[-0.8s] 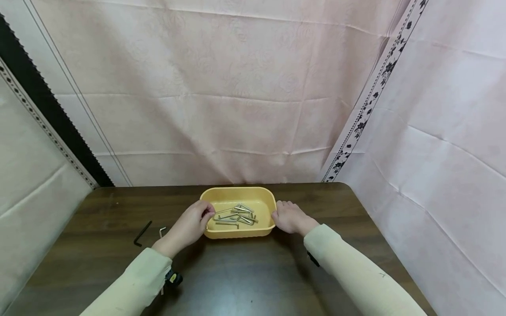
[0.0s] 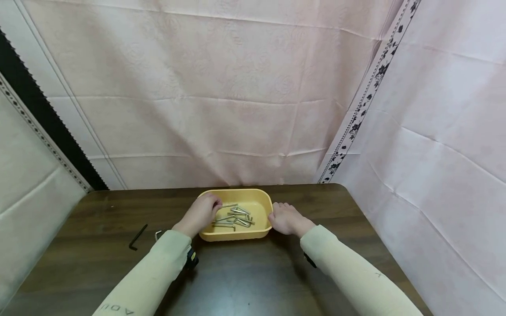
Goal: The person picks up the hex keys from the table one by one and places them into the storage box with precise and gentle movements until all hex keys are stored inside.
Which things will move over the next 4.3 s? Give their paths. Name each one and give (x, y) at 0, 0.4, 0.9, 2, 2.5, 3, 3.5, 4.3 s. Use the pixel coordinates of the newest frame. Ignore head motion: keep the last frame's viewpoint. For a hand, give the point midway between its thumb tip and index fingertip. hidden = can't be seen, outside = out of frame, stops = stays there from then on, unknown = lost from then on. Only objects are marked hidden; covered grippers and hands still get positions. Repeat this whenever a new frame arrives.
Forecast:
long silver hex key: (228, 206) (227, 210) (226, 217) (221, 216) stops
left hand: (219, 207) (218, 210) (217, 212) (199, 236) (172, 270) (166, 280) (164, 280) (158, 271)

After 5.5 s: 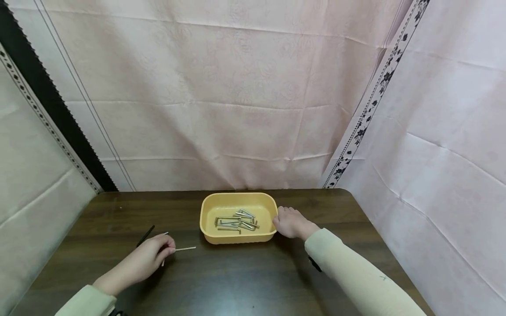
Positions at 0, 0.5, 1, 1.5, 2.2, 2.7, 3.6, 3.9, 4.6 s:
long silver hex key: (181, 249) (193, 242) (205, 232) (225, 206) (230, 208) (230, 209) (227, 212) stops
left hand: (172, 251) (183, 243) (197, 233) (216, 209) (222, 209) (223, 212) (212, 209) (183, 220) (165, 231)

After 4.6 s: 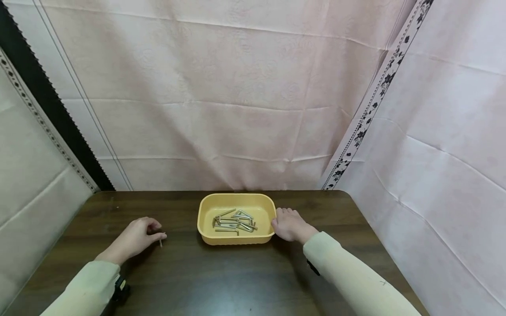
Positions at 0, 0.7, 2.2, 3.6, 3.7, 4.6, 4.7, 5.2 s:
small silver hex key: (161, 241) (161, 238) (165, 240) (210, 211) (215, 212) (225, 224) (224, 224) hidden
left hand: (162, 232) (160, 237) (159, 242) (208, 205) (212, 207) (225, 218) (225, 219) (222, 214)

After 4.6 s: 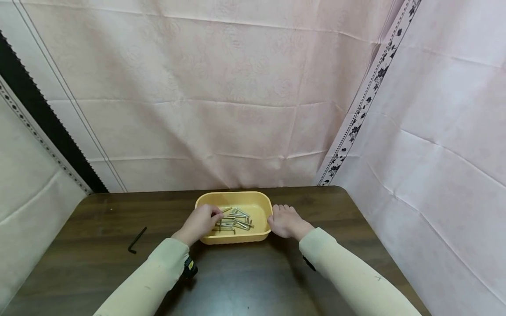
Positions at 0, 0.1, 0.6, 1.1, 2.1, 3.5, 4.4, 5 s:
black hex key: (137, 240) (137, 240) (137, 240) (138, 237) (141, 233) (147, 237) (166, 224) (201, 212)
left hand: (221, 217) (221, 218) (218, 213) (180, 211) (140, 231) (139, 242) (162, 229) (196, 215)

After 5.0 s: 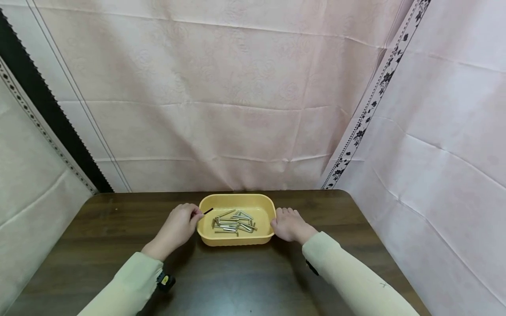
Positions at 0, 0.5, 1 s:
black hex key: (206, 213) (221, 222) (226, 225)
left hand: (200, 216) (218, 224) (221, 228)

